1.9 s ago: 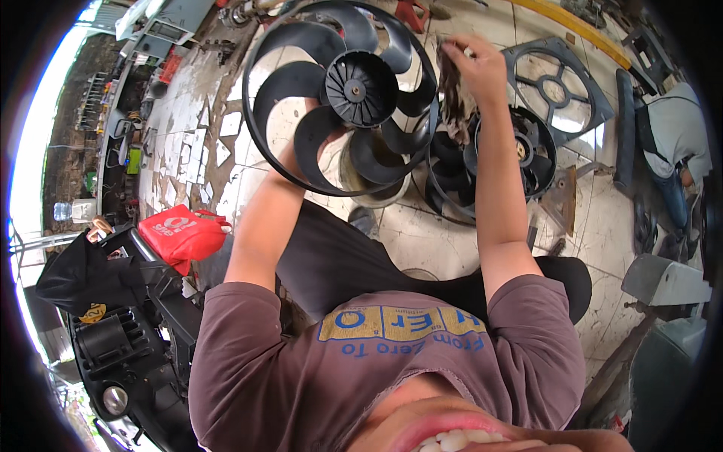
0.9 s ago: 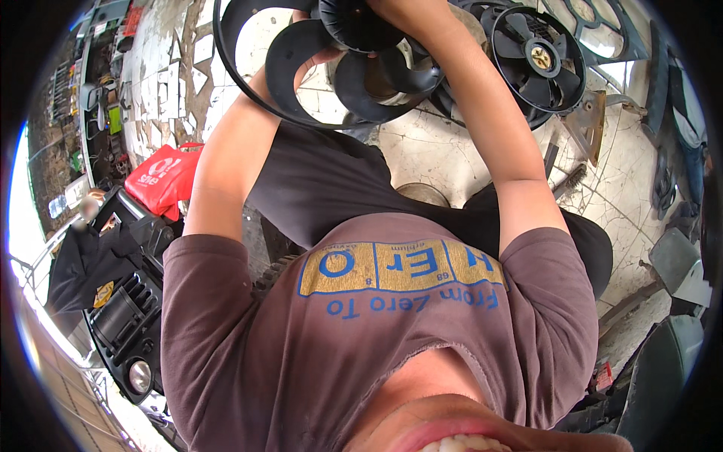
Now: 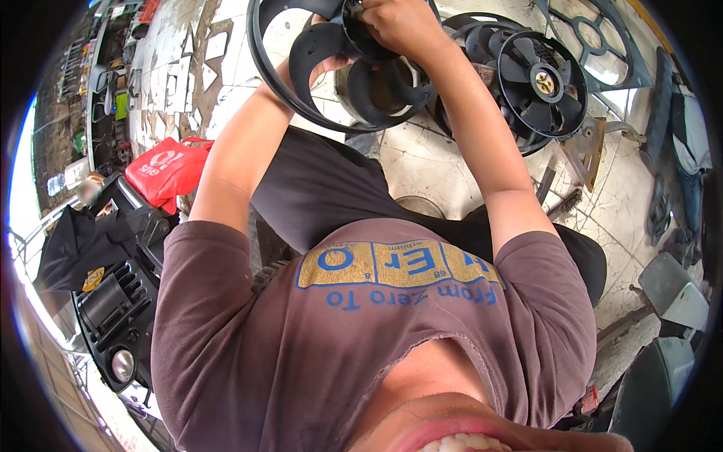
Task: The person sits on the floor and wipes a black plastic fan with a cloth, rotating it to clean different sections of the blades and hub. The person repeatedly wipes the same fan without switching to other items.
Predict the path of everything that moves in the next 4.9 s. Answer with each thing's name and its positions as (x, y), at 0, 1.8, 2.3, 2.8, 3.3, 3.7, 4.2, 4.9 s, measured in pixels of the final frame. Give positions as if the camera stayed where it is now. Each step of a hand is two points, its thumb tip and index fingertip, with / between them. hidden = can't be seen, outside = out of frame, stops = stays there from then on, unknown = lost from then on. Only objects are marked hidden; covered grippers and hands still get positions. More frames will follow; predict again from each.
black plastic ring fan: (352, 36) (336, 3) (348, 1) outside outside (323, 0) (329, 4) outside
dirty brown cloth: hidden (466, 46) (464, 47) (461, 45) (468, 46) (430, 38) (470, 49) (454, 44)
left hand: (356, 13)/(368, 1) (325, 5)/outside (331, 5)/outside (334, 1)/outside (317, 6)/outside (315, 5)/outside (332, 18)/outside (330, 12)/outside
right hand: (368, 26)/(376, 26) (371, 8)/outside (376, 11)/(373, 2) (376, 10)/(377, 3) (368, 11)/(368, 7) outside (371, 2)/outside (368, 14)/(361, 3)

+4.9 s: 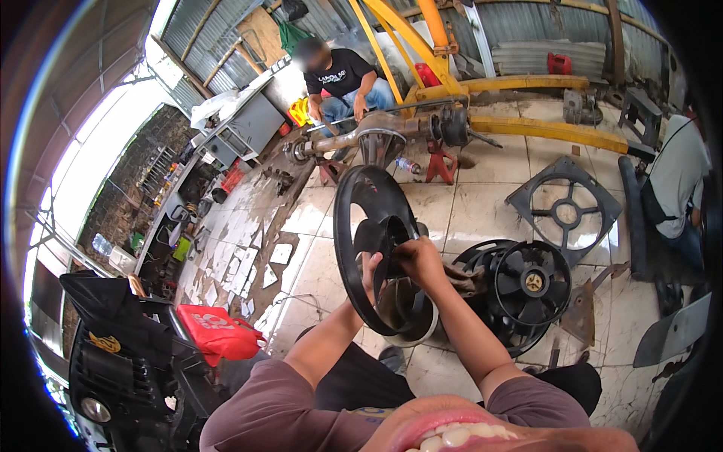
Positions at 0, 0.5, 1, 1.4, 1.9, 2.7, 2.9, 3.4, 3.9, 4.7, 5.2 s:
black plastic ring fan: (381, 246) (391, 251) (385, 250) (378, 252) (376, 249) (384, 249) (379, 249) (361, 243) (379, 246) stops
dirty brown cloth: (458, 278) (428, 274) (465, 275) (465, 276) (460, 276) (464, 277) (463, 276) (449, 262) (480, 261) (462, 276) (428, 272)
left hand: (379, 257)/(377, 244) (387, 251)/(394, 244) (379, 262)/(381, 250) (376, 255)/(390, 251) (376, 252)/(390, 249) (383, 245)/(398, 244) (380, 246)/(395, 245) (356, 241)/(371, 236) (363, 242)/(375, 235) stops
right hand: (403, 262)/(399, 253) (410, 241)/(413, 236) (401, 255)/(402, 245) (403, 260)/(400, 250) (398, 260)/(397, 251) (398, 262)/(399, 254) (394, 263)/(397, 257) (445, 224)/(446, 217) (416, 232)/(420, 228) (400, 252)/(404, 250) (413, 239)/(415, 233)

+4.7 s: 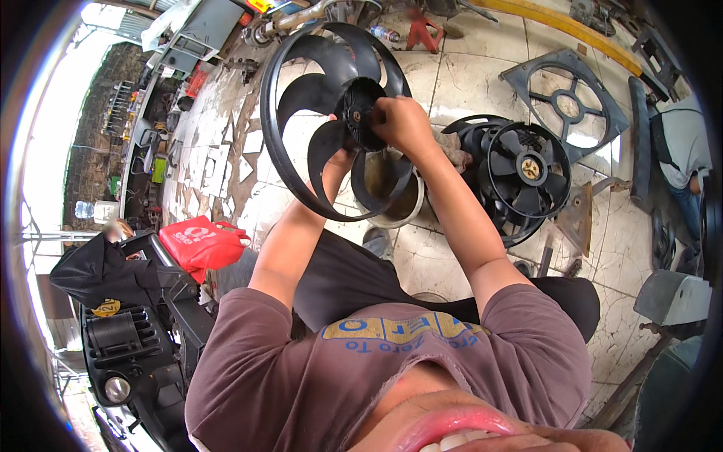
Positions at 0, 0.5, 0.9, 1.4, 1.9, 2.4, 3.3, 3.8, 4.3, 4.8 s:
black plastic ring fan: (347, 116) (351, 115) (357, 121) (360, 122) (357, 121) (353, 120) (369, 129) (360, 125) (369, 137) (367, 131)
dirty brown cloth: (451, 149) (410, 142) (454, 151) (451, 150) (421, 152) (425, 128) (418, 158) (429, 138) (463, 143) (458, 140)
left hand: (334, 119)/(347, 111) (334, 113)/(347, 105) (335, 114)/(347, 107) (337, 120)/(354, 117) (346, 103)/(367, 106) (345, 101)/(367, 104) (354, 103)/(376, 110) (346, 99)/(370, 104) (342, 105)/(367, 109) (338, 106)/(364, 110)
right hand: (375, 120)/(380, 118) (389, 104)/(391, 97) (383, 112)/(382, 110) (383, 113)/(388, 113) (392, 103)/(396, 105) (418, 86)/(421, 84) (389, 120)/(392, 119) (404, 98)/(407, 94) (389, 120)/(389, 120) (390, 115)/(391, 114)

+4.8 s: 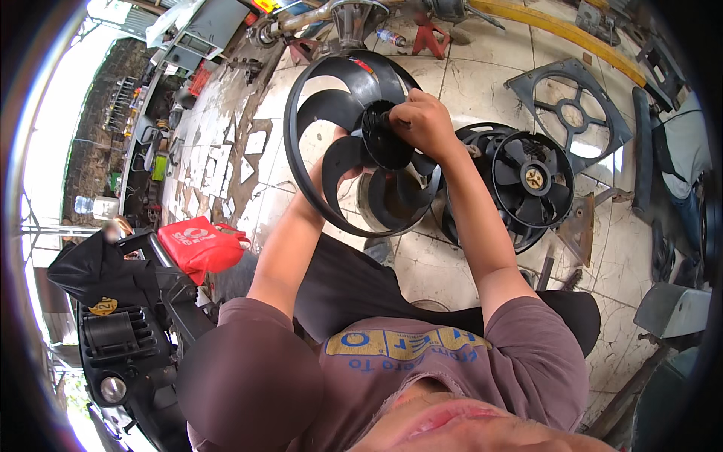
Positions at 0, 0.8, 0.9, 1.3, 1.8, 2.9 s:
black plastic ring fan: (374, 138) (368, 148) (354, 132) (323, 106) (318, 110) (396, 101)
dirty brown cloth: (465, 150) (464, 159) (433, 178) (456, 138) (439, 140) (435, 181)
left hand: (345, 112)/(371, 117) (324, 107)/(356, 106) (315, 101)/(349, 98) (286, 101)/(325, 87) (290, 97)/(330, 80) (378, 107)/(423, 101)
right hand: (397, 123)/(399, 121) (387, 136)/(388, 135) (396, 124)/(397, 123) (453, 95)/(460, 90) (435, 102)/(444, 99) (428, 153)/(406, 140)

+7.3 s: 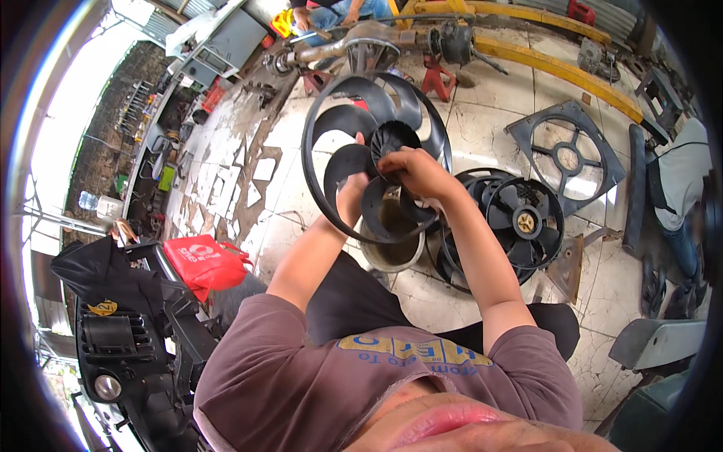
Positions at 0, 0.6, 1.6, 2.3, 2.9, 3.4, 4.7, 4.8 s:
dirty brown cloth: (427, 201) (436, 235) (455, 164) (414, 216) (416, 214) (428, 162) (442, 210) (440, 215)
right hand: (394, 177)/(381, 166) (401, 190)/(395, 173) (460, 127)/(467, 109) (390, 168)/(388, 154) (391, 167)/(390, 155) (418, 134)/(423, 126) (417, 144)/(419, 134) (414, 148)/(414, 138)

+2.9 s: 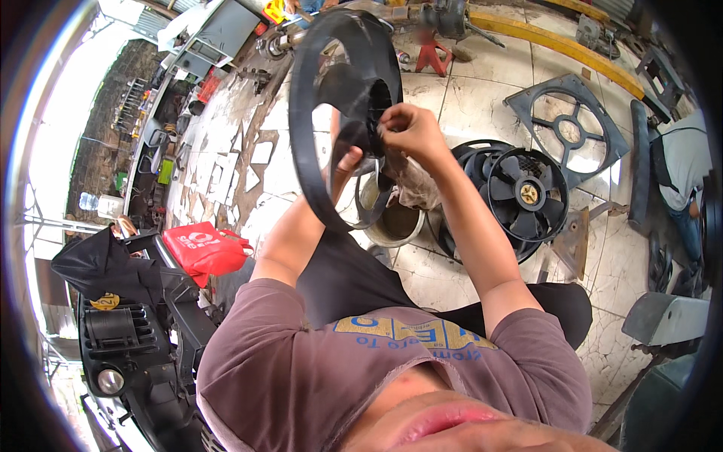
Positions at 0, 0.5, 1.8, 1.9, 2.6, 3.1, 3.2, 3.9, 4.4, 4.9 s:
dirty brown cloth: (412, 181) (422, 126) (439, 176) (438, 182) (460, 159) (432, 180) (432, 180) (442, 178) (443, 153) (460, 159)
right hand: (384, 133)/(383, 122) (410, 98)/(415, 89) (410, 109)/(412, 98) (408, 114)/(407, 103) (411, 123)/(408, 122) (410, 128)/(401, 118) (408, 127)/(400, 117) (408, 128)/(409, 124) (429, 107)/(432, 94) (400, 124)/(401, 116)

